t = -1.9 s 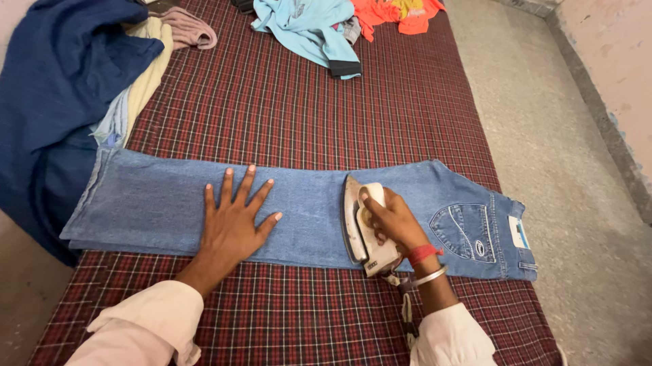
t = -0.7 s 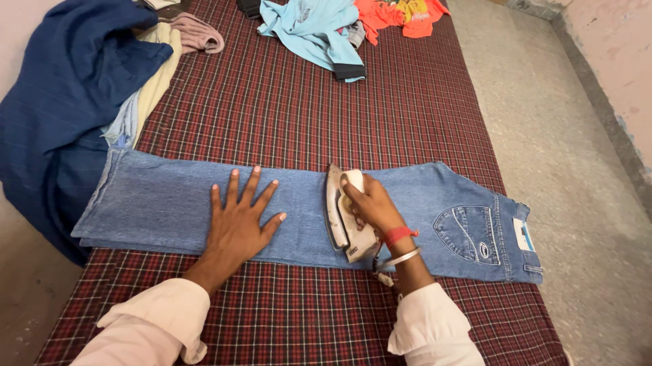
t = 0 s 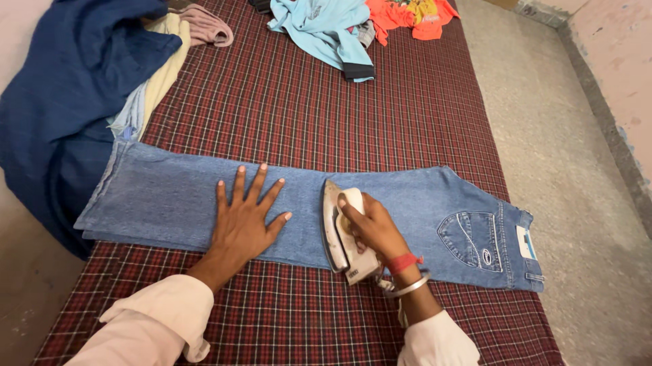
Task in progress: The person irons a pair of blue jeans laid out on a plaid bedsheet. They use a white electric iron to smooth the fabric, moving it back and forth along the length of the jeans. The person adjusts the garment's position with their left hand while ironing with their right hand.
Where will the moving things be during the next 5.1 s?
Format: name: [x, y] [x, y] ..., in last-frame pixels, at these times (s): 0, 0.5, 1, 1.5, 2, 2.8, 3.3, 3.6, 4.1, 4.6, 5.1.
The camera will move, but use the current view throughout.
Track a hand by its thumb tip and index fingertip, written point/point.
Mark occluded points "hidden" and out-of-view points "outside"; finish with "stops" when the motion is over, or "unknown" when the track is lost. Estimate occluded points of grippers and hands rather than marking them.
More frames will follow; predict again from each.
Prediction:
white electric iron: [347, 232] [342, 234] [335, 228] [332, 218] [327, 244] [323, 224] stops
right hand: [341, 200]/[343, 210] [332, 203]/[335, 211] [327, 194]/[329, 203] [323, 181]/[327, 193] [315, 216]/[321, 223] [314, 193]/[319, 201] [314, 192]/[320, 200] [314, 193]/[320, 200] [313, 192]/[321, 201] [314, 194]/[324, 203] [313, 194]/[325, 206]

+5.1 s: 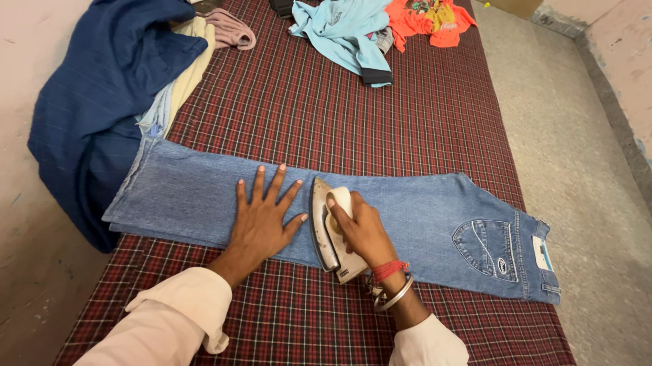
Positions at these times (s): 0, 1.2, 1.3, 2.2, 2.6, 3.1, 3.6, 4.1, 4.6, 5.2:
white electric iron: [336, 230] [336, 232] [335, 233] [332, 243] [330, 252] [314, 219] [327, 215] [304, 220] [261, 225] [273, 254]
right hand: [329, 199]/[339, 212] [328, 200]/[334, 208] [328, 200]/[332, 209] [323, 211]/[326, 214] [320, 218]/[325, 225] [305, 184]/[312, 193] [386, 182]/[383, 185] [372, 219]/[383, 190] [378, 218]/[385, 192] [378, 216]/[384, 191]

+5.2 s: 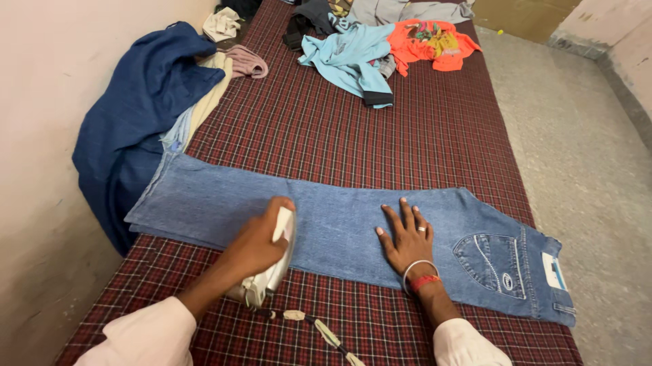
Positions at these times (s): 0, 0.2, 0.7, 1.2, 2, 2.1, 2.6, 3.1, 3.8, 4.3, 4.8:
white electric iron: [270, 256] [282, 252] [296, 240] [311, 241] [323, 231] [329, 224] [324, 247] [335, 229] [327, 227] [368, 250] [361, 225]
left hand: [283, 236]/[291, 202] [297, 234]/[305, 204] [313, 223]/[319, 196] [322, 222]/[328, 193] [336, 214]/[341, 190] [341, 203]/[346, 179] [342, 229]/[348, 201] [354, 209]/[352, 182] [277, 225]/[274, 195] [270, 226]/[268, 196] [271, 226]/[268, 196]
right hand: [378, 228]/[385, 205] [356, 225]/[373, 199] [353, 224]/[369, 198] [353, 224]/[367, 198] [352, 222]/[365, 196] [352, 222]/[365, 197] [355, 225]/[366, 199] [367, 221]/[370, 204] [330, 214]/[361, 182] [371, 235]/[391, 202] [364, 210]/[378, 179]

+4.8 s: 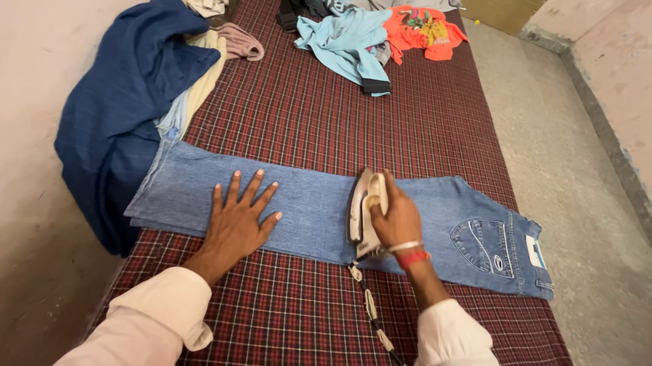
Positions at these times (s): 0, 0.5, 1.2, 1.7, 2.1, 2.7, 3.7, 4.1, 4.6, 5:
white electric iron: [370, 213] [358, 219] [340, 239] [336, 201] [324, 237] [306, 201] [283, 201] [280, 222] [257, 191] [259, 220]
left hand: [278, 215]/[272, 184] [279, 214]/[274, 183] [276, 217]/[267, 183] [275, 212]/[265, 179] [262, 208]/[247, 175] [260, 205]/[245, 171] [243, 197]/[227, 163] [232, 191]/[215, 160] [224, 187]/[215, 157] [190, 180]/[186, 150]
right hand: [373, 199]/[387, 169] [362, 207]/[377, 175] [342, 224]/[352, 188] [340, 186]/[352, 155] [327, 224]/[333, 185] [307, 186]/[312, 151] [284, 189]/[283, 150] [283, 213]/[277, 172] [256, 179]/[251, 139] [262, 212]/[250, 170]

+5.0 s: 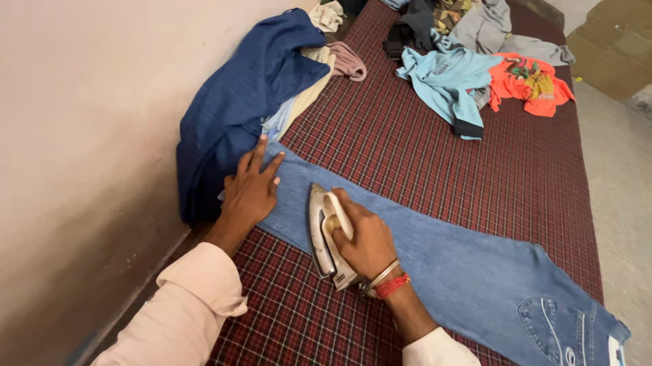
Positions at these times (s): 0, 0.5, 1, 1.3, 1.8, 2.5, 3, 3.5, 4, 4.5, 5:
white electric iron: [333, 236] [308, 188] [299, 210] [287, 198] [278, 195] [265, 187] [252, 177] [297, 233] [412, 291] [441, 293] [439, 290]
left hand: [276, 180]/[280, 153] [256, 168]/[264, 145] [248, 161]/[248, 161] [248, 161]/[248, 162] [242, 163]/[248, 163] [239, 170]/[252, 165] [236, 169]/[251, 168] [233, 170]/[244, 168] [330, 192]/[332, 173] [355, 242]/[365, 215] [352, 244]/[364, 216]
right hand: [338, 229]/[337, 186] [309, 178]/[312, 138] [300, 201]/[301, 159] [285, 185]/[290, 144] [278, 187]/[284, 147] [264, 174]/[271, 132] [246, 164]/[256, 121] [298, 220]/[292, 179] [427, 290]/[414, 247] [439, 274]/[447, 266] [433, 276]/[448, 278]

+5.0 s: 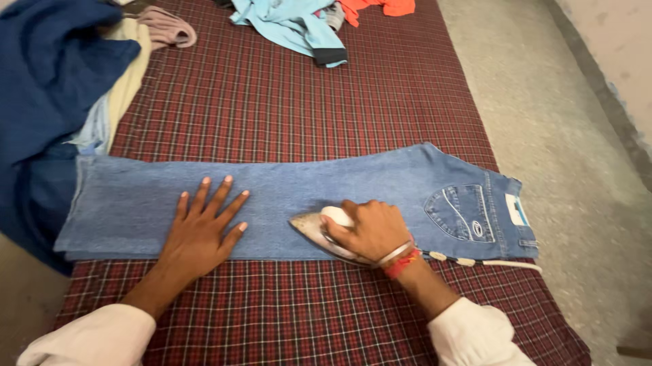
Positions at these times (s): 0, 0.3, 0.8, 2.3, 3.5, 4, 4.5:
white electric iron: [337, 233] [394, 234] [372, 229] [424, 219] [425, 189] [419, 197] [414, 189]
left hand: [243, 226]/[244, 192] [245, 225]/[245, 191] [245, 225]/[246, 191] [345, 224]/[347, 192] stops
right hand: [324, 225]/[345, 216] [383, 223]/[402, 222] [361, 216]/[383, 215] [419, 190]/[442, 206] [427, 151]/[437, 170] [413, 167]/[426, 179] [408, 161]/[424, 168]

